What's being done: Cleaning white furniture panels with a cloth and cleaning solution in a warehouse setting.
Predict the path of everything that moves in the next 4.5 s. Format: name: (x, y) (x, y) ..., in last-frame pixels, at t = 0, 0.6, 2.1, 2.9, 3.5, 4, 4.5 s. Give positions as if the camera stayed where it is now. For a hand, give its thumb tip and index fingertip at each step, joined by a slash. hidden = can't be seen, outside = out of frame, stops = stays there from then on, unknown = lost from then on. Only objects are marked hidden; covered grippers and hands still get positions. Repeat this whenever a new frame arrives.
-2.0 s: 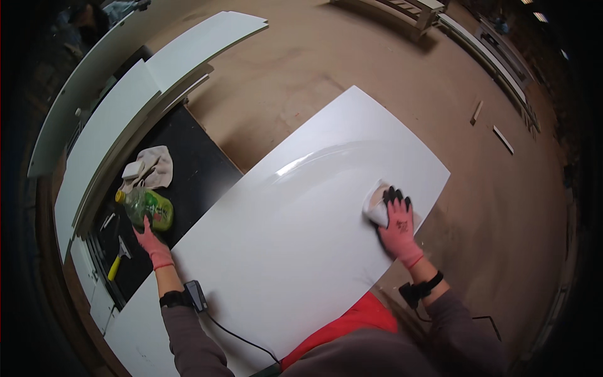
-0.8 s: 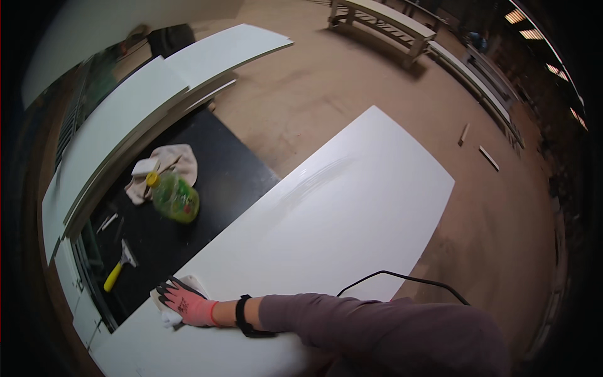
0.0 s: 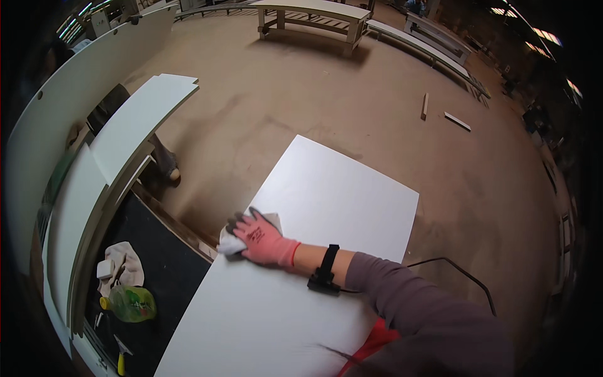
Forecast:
white wiping cloth: (243, 236) (303, 154) (448, 203) (331, 200) (354, 266) (279, 201) (177, 335)
right hand: (244, 255)/(237, 230) (293, 167)/(297, 148) (453, 195)/(445, 199) (325, 214)/(328, 189) (366, 281)/(352, 257) (280, 220)/(274, 195) (184, 347)/(167, 332)

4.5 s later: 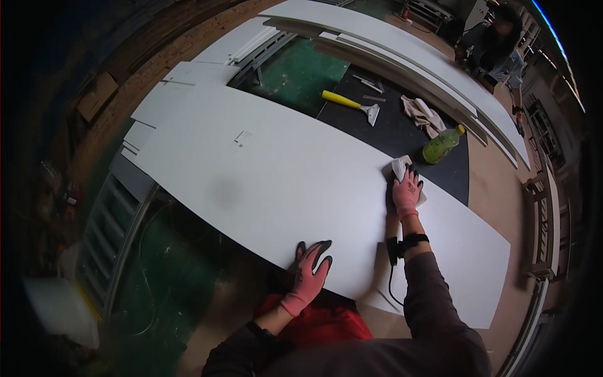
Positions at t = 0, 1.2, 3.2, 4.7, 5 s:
white wiping cloth: (402, 176) (468, 142) (458, 137) stops
large white furniture panel: (316, 203) (316, 203) (363, 220) (317, 45) (311, 43)
left hand: (325, 263)/(320, 247) (230, 194)/(235, 185) (249, 101)/(240, 103) (157, 65)/(157, 69) (166, 58)/(165, 63)
right hand: (395, 182)/(408, 168) (475, 143)/(464, 137) (355, 295)/(336, 295) (287, 128)/(289, 133) (287, 103)/(289, 109)

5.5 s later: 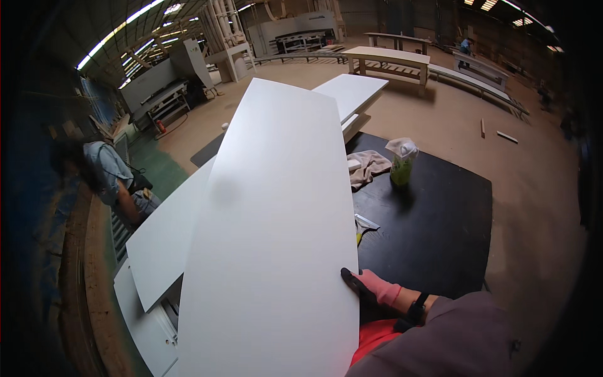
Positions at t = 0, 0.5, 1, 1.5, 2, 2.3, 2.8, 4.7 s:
large white furniture panel: (273, 240) (273, 233) (258, 223) (262, 216) (255, 188) (260, 167) (265, 151) (280, 136)
left hand: outside (158, 369)/(161, 374) (140, 331)/(139, 330) (132, 355)/(131, 356) (139, 341)/(136, 342) (141, 321)/(135, 322) (139, 314)/(132, 313) (157, 313)/(151, 306)
right hand: (345, 271)/(346, 283) (330, 250)/(333, 262) (315, 235)/(319, 245) (318, 228)/(322, 237) (318, 193)/(329, 196) (312, 171)/(333, 171) (309, 156)/(329, 155) (303, 152)/(313, 142)

